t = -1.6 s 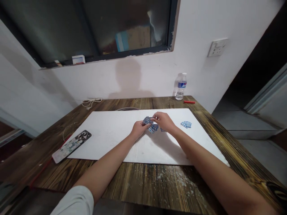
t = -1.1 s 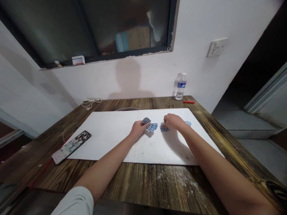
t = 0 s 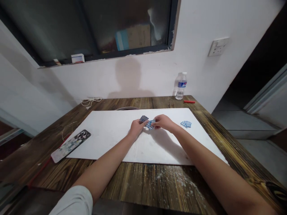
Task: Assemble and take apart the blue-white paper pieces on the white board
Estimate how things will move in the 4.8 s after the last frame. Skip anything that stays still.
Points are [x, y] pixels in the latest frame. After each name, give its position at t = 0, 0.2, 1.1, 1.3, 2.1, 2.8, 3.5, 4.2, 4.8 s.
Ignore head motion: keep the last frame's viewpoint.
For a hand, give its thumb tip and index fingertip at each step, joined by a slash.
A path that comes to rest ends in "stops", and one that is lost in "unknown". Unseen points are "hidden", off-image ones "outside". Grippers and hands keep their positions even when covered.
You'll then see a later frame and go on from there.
bunch of blue-white paper labels: [148, 123] [147, 123] [147, 122] [147, 123] [152, 126] [152, 129] [153, 128] [153, 128] hidden
fan of blue-white paper labels: hidden hidden hidden hidden hidden hidden hidden [152, 111] [146, 121]
left hand: [149, 121]/[147, 123] [148, 120]/[146, 123] [149, 121]/[147, 122] [149, 121]/[147, 123] [152, 126]/[151, 129] [152, 128]/[150, 130] [152, 127]/[152, 129] [154, 125]/[153, 127] unknown
right hand: [150, 125]/[154, 125] [151, 123]/[152, 124] [152, 121]/[150, 122] [152, 121]/[151, 123] [150, 121]/[150, 122] [148, 124]/[150, 125] [147, 121]/[151, 123] [150, 110]/[149, 112] [149, 117]/[147, 126]

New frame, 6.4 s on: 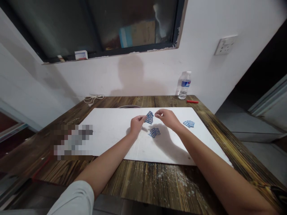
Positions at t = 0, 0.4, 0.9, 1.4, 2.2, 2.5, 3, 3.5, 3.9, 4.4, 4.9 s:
bunch of blue-white paper labels: [149, 118] [154, 123] [154, 122] [146, 116] [145, 115] [145, 115] [149, 117] [151, 120] [149, 117] stops
fan of blue-white paper labels: [154, 133] [154, 133] [154, 133] [154, 133] [152, 132] [164, 133] [164, 132] stops
left hand: [147, 116]/[147, 117] [152, 121]/[152, 122] [153, 121]/[153, 122] [144, 115]/[145, 116] [142, 114]/[143, 115] [142, 114]/[143, 115] [147, 116]/[147, 117] [154, 125]/[153, 126] [152, 121]/[151, 123] [152, 122]/[150, 123] [151, 119]/[149, 122]
right hand: [155, 115]/[154, 116] [156, 118]/[157, 120] [154, 117]/[156, 120] [157, 123]/[160, 125] [152, 133]/[151, 130] [162, 127]/[160, 128] [147, 118]/[149, 120] [154, 121]/[153, 122] [150, 118]/[154, 119] stops

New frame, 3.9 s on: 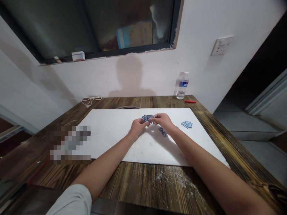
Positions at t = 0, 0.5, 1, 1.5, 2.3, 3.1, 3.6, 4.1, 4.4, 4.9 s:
right hand: [148, 119]/[153, 120] [148, 118]/[151, 118] [149, 118]/[152, 119] [150, 116]/[151, 115] [154, 110]/[152, 113] [151, 114]/[151, 112] [152, 116]/[147, 114] [155, 114]/[146, 114] [152, 116]/[148, 114] [151, 115]/[151, 114]

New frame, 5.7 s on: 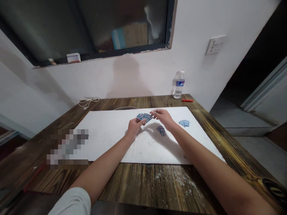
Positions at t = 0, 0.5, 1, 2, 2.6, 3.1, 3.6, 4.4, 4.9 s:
bunch of blue-white paper labels: [145, 118] [145, 118] [145, 119] [138, 116] [138, 116] hidden hidden [140, 117] [141, 118]
right hand: [150, 112]/[151, 114] [151, 112]/[149, 114] [148, 117]/[148, 117] [146, 124]/[145, 124] [149, 123]/[146, 123] [150, 124]/[146, 123] [149, 128]/[147, 128] [147, 149]/[146, 144] [147, 147]/[144, 146]

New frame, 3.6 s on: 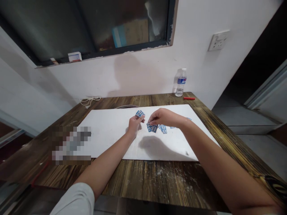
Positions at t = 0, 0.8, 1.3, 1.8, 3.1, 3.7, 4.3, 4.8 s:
bunch of blue-white paper labels: hidden [142, 115] [142, 115] [142, 116] [148, 121] hidden hidden [150, 131]
fan of blue-white paper labels: [152, 127] hidden hidden [154, 133] [154, 133] [154, 133] [167, 144] [167, 144]
right hand: [150, 125]/[148, 125] [148, 146]/[147, 142] [149, 144]/[145, 143] [154, 130]/[151, 133] [150, 121]/[147, 120] [158, 127]/[160, 128] [169, 148]/[172, 149] [175, 121]/[173, 119]

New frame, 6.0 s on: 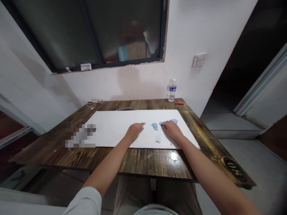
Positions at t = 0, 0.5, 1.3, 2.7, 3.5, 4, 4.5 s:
small stack of blue-white paper labels: [162, 125] [162, 125] [162, 125] [162, 125] [158, 130] [159, 137] [159, 137]
fan of blue-white paper labels: [154, 126] [154, 126] [154, 125] [156, 138] stops
left hand: [142, 128]/[145, 124] [157, 140]/[161, 140] [157, 127]/[153, 122] [160, 141]/[159, 140] [149, 125]/[151, 127] stops
right hand: [163, 127]/[161, 125] [164, 126]/[161, 125] [162, 126]/[161, 125] [164, 125]/[162, 124] [160, 129]/[158, 130] [167, 121]/[166, 121] [173, 122]/[171, 122]

